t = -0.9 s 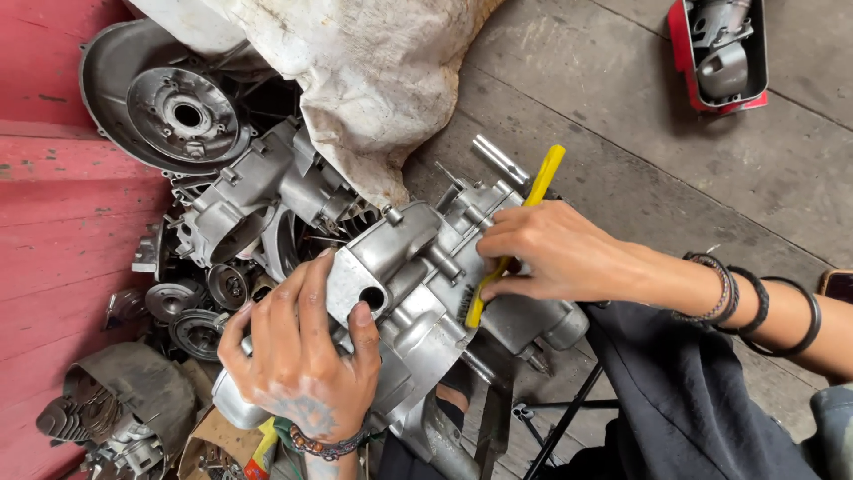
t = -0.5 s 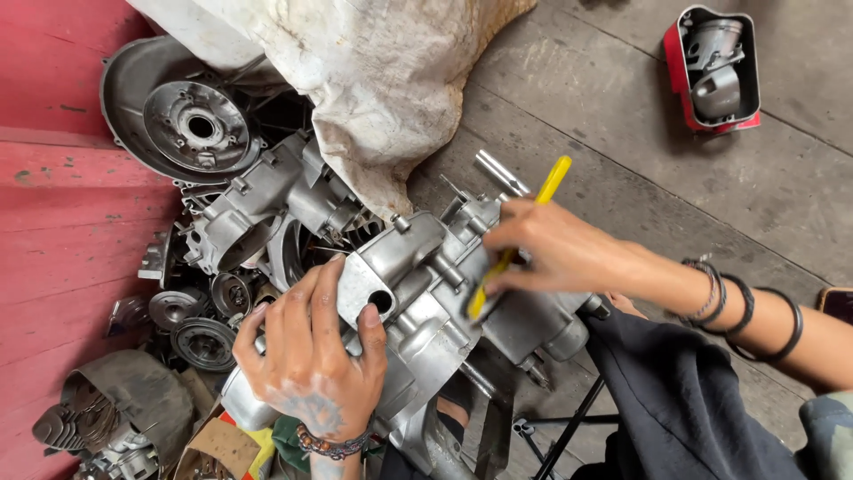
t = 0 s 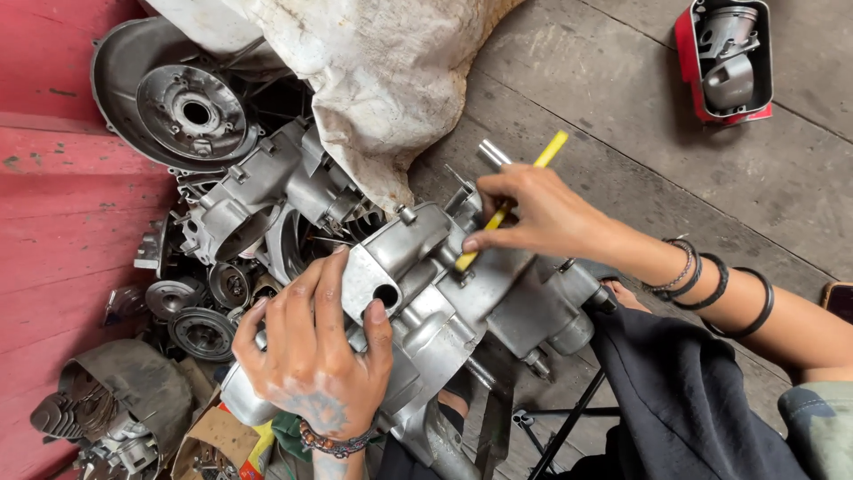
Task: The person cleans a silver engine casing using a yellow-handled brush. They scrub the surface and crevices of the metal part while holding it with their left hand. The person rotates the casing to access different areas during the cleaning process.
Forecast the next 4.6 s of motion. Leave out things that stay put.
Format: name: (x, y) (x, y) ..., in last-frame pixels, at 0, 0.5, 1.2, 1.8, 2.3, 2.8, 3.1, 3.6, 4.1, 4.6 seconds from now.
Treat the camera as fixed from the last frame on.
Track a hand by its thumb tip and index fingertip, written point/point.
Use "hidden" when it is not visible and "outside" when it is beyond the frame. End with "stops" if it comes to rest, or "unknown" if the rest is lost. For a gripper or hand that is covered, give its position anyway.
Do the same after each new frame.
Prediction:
yellow-handled brush: (510, 203) (516, 188) (547, 165) (549, 168) (537, 139) (484, 132) (508, 139) (517, 135) (520, 142) (500, 128)
right hand: (465, 250)/(502, 222) (476, 247)/(503, 212) (486, 239)/(525, 199) (500, 174)/(513, 201) (478, 165)/(495, 180) (467, 173)/(479, 176) (480, 174)/(498, 176) (491, 154)/(512, 157) (492, 161)/(515, 163) (477, 145)/(492, 150)

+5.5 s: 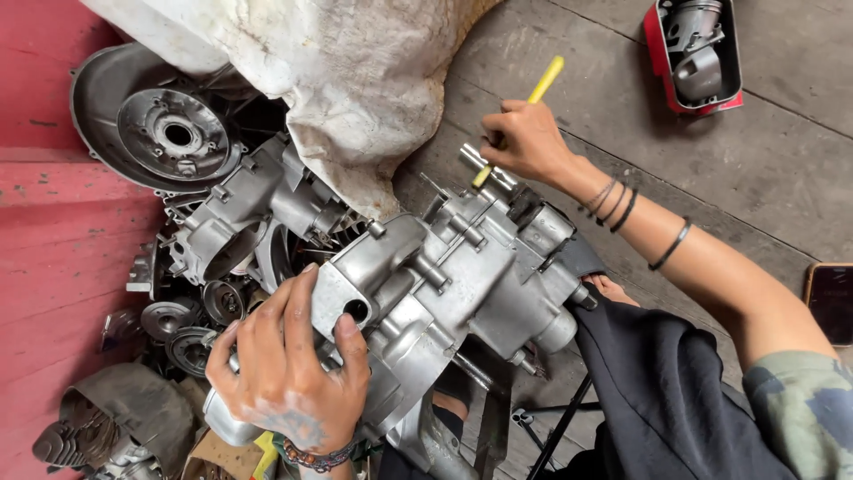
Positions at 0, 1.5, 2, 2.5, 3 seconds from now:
yellow-handled brush: (516, 124) (524, 143) (520, 156) (504, 144) (515, 120)
right hand: (490, 151)/(503, 152) (497, 170)/(517, 167) (494, 191)/(521, 183) (475, 187)/(491, 185) (486, 161)/(499, 160)

